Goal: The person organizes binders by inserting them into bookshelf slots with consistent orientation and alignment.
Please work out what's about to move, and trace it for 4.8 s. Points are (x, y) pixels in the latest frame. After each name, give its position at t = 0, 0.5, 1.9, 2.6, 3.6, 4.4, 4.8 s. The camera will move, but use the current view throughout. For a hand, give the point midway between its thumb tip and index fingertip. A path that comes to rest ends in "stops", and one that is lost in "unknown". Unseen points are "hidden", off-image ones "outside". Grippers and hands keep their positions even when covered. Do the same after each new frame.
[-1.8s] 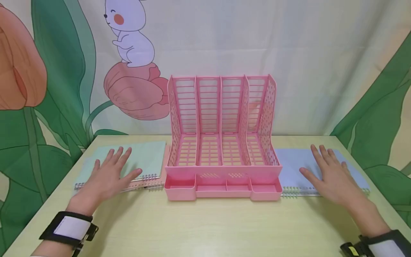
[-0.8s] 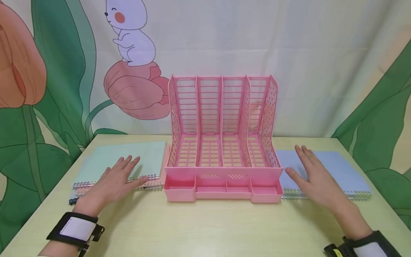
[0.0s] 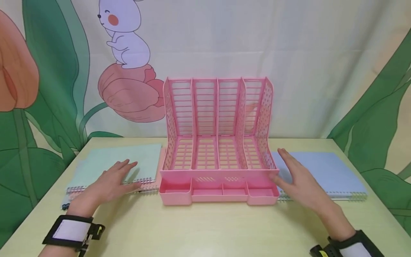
left hand: (143, 169) (139, 171) (138, 176) (135, 179) stops
right hand: (261, 158) (256, 160) (253, 161) (255, 161) stops

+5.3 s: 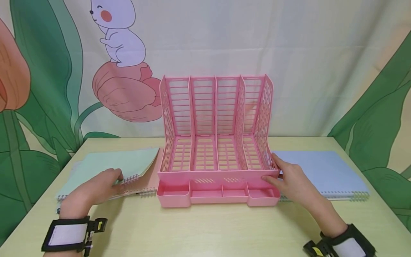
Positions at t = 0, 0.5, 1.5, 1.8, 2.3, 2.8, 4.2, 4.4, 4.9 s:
light green spiral notebook: (110, 168) (108, 166) (107, 158) (108, 157) (113, 153) (120, 147) (122, 137) (122, 136) (121, 133)
left hand: (128, 179) (126, 176) (121, 162) (123, 160) (124, 154) (123, 151) (118, 144) stops

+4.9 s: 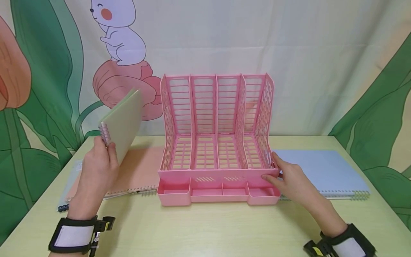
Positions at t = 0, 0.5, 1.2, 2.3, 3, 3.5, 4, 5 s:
light green spiral notebook: (121, 131) (121, 131) (119, 132) (115, 132) (114, 132) (113, 132) (113, 133) (112, 130)
left hand: (117, 140) (117, 140) (113, 139) (108, 141) (105, 143) (106, 145) (107, 144) (111, 139)

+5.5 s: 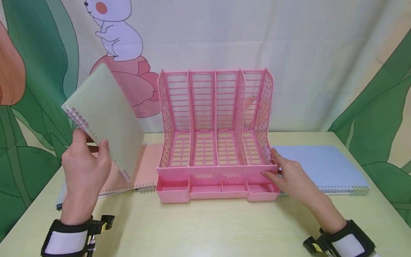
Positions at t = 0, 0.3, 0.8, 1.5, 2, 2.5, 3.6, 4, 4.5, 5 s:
light green spiral notebook: (107, 120) (107, 118) (109, 117) (110, 114) (109, 111) (106, 106) (105, 100) (110, 100) (120, 99) (129, 99)
left hand: (108, 135) (108, 133) (109, 132) (111, 132) (109, 132) (108, 132) (109, 134) (113, 136) (121, 132) (130, 129)

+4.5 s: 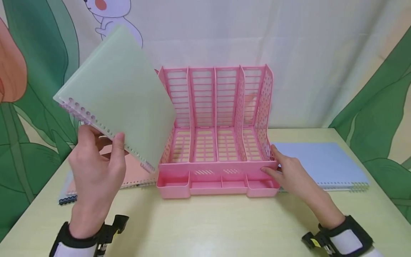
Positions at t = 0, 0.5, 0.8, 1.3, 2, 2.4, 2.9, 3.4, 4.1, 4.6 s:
light green spiral notebook: (120, 96) (129, 96) (132, 95) (147, 92) (158, 93) (162, 96) (166, 100) (166, 104) (170, 107) (171, 110)
left hand: (121, 129) (131, 126) (134, 123) (146, 119) (156, 116) (159, 117) (161, 116) (163, 115) (167, 118) (169, 121)

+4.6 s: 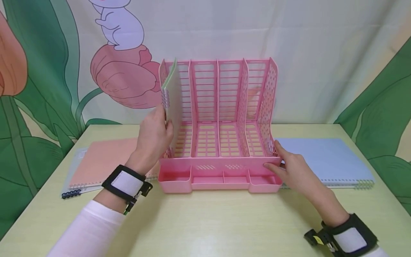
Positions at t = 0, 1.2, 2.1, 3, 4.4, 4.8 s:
light green spiral notebook: (173, 105) (182, 107) (183, 116) stops
left hand: (171, 116) (178, 122) (163, 124) (145, 138) (145, 167) (144, 169)

